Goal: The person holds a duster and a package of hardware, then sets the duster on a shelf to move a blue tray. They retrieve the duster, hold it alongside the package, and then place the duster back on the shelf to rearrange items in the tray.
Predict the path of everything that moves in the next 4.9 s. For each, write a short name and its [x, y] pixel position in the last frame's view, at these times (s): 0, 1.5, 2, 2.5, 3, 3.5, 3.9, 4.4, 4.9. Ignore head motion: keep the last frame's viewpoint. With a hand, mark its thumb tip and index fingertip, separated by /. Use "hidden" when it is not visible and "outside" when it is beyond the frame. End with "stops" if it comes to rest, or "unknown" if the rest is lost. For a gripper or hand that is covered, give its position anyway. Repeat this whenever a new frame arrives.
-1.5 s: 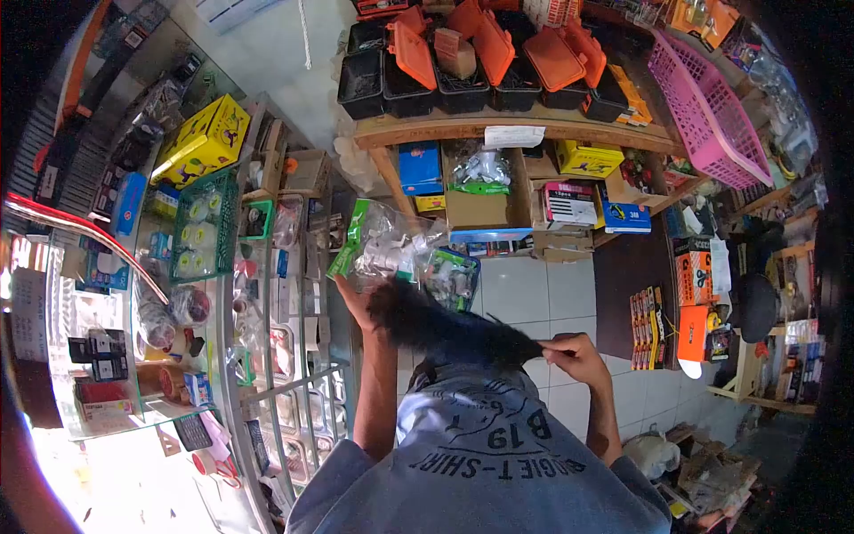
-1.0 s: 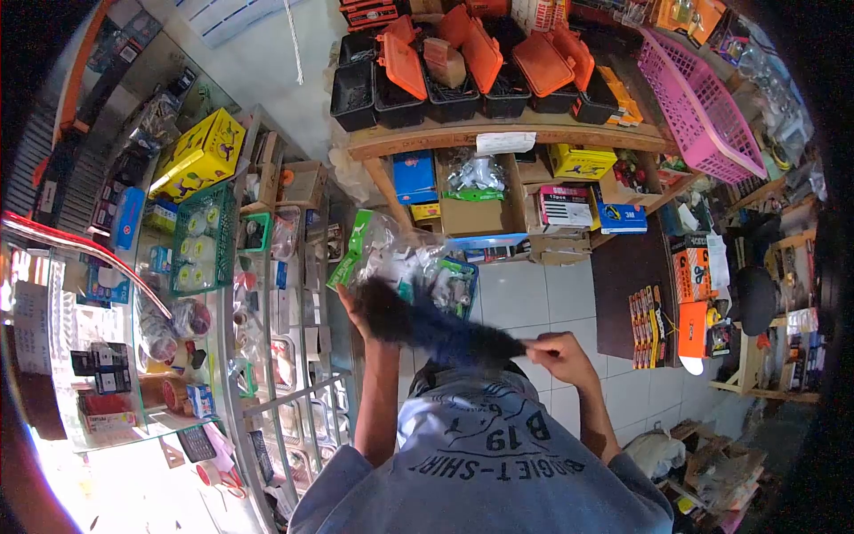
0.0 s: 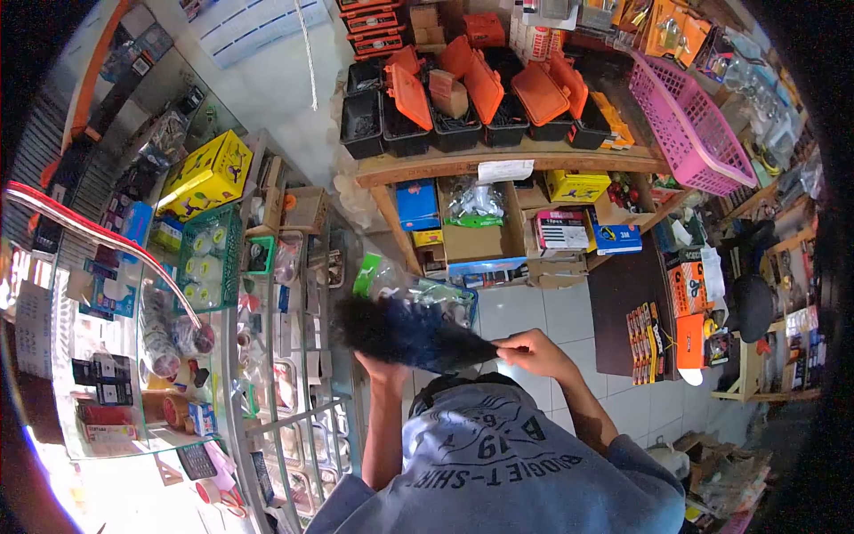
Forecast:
black feather duster: [414, 334] [473, 266] [481, 360] stops
clear hardware package with green header: [387, 283] [409, 311] [363, 326] [382, 324] [397, 328] [391, 348] [401, 336] [482, 240] [469, 201]
open blue cardboard box: [483, 235] [483, 199] [474, 231] [513, 203] [508, 209] [481, 215] stops
left hand: [347, 330]/[378, 311] [372, 327]/[387, 322] [342, 337]/[357, 325] [354, 335]/[372, 319] [372, 334]/[384, 322] [369, 360]/[380, 345] [371, 338]/[392, 325] [441, 234]/[445, 230] [461, 245]/[453, 222]
right hand: [503, 357]/[494, 344] [468, 225]/[484, 204] [457, 183]/[472, 164] [443, 174]/[453, 152] [477, 220]/[482, 219] [434, 195]/[439, 195] [444, 231]/[447, 216] [509, 256]/[505, 256] [468, 171]/[469, 172]

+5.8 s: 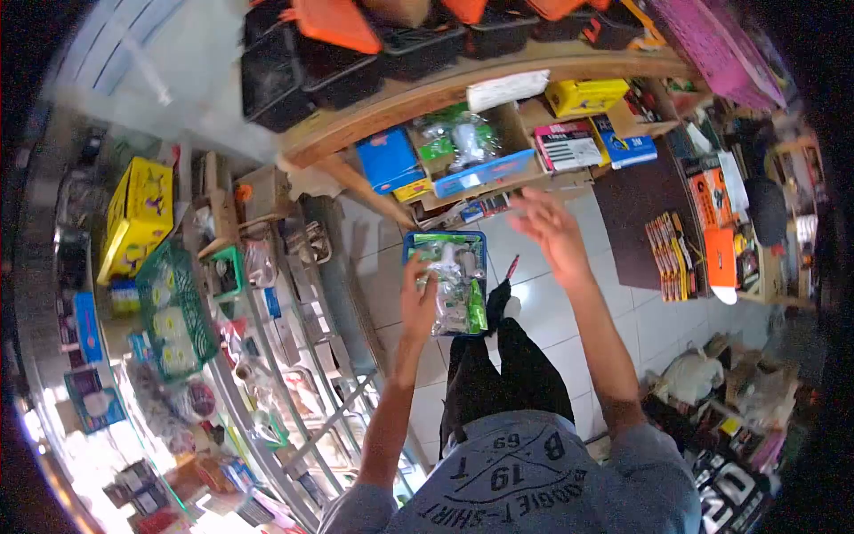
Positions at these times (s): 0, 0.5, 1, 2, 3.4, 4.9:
black feather duster: [498, 300] [498, 300] [498, 301] [517, 339] [580, 380] [633, 332]
clear hardware package with green header: [458, 302] [458, 302] [458, 302] [458, 302] [451, 305] [560, 393]
left hand: [436, 277]/[419, 254] [459, 386]/[456, 382] [441, 405]/[437, 406] [504, 373]/[492, 353] [480, 314]/[470, 311] [529, 394]/[543, 392]
right hand: [532, 212]/[528, 193] [531, 343]/[536, 344] [482, 329]/[483, 331] [518, 347]/[516, 345] [576, 431]/[578, 431] [603, 398]/[583, 403]

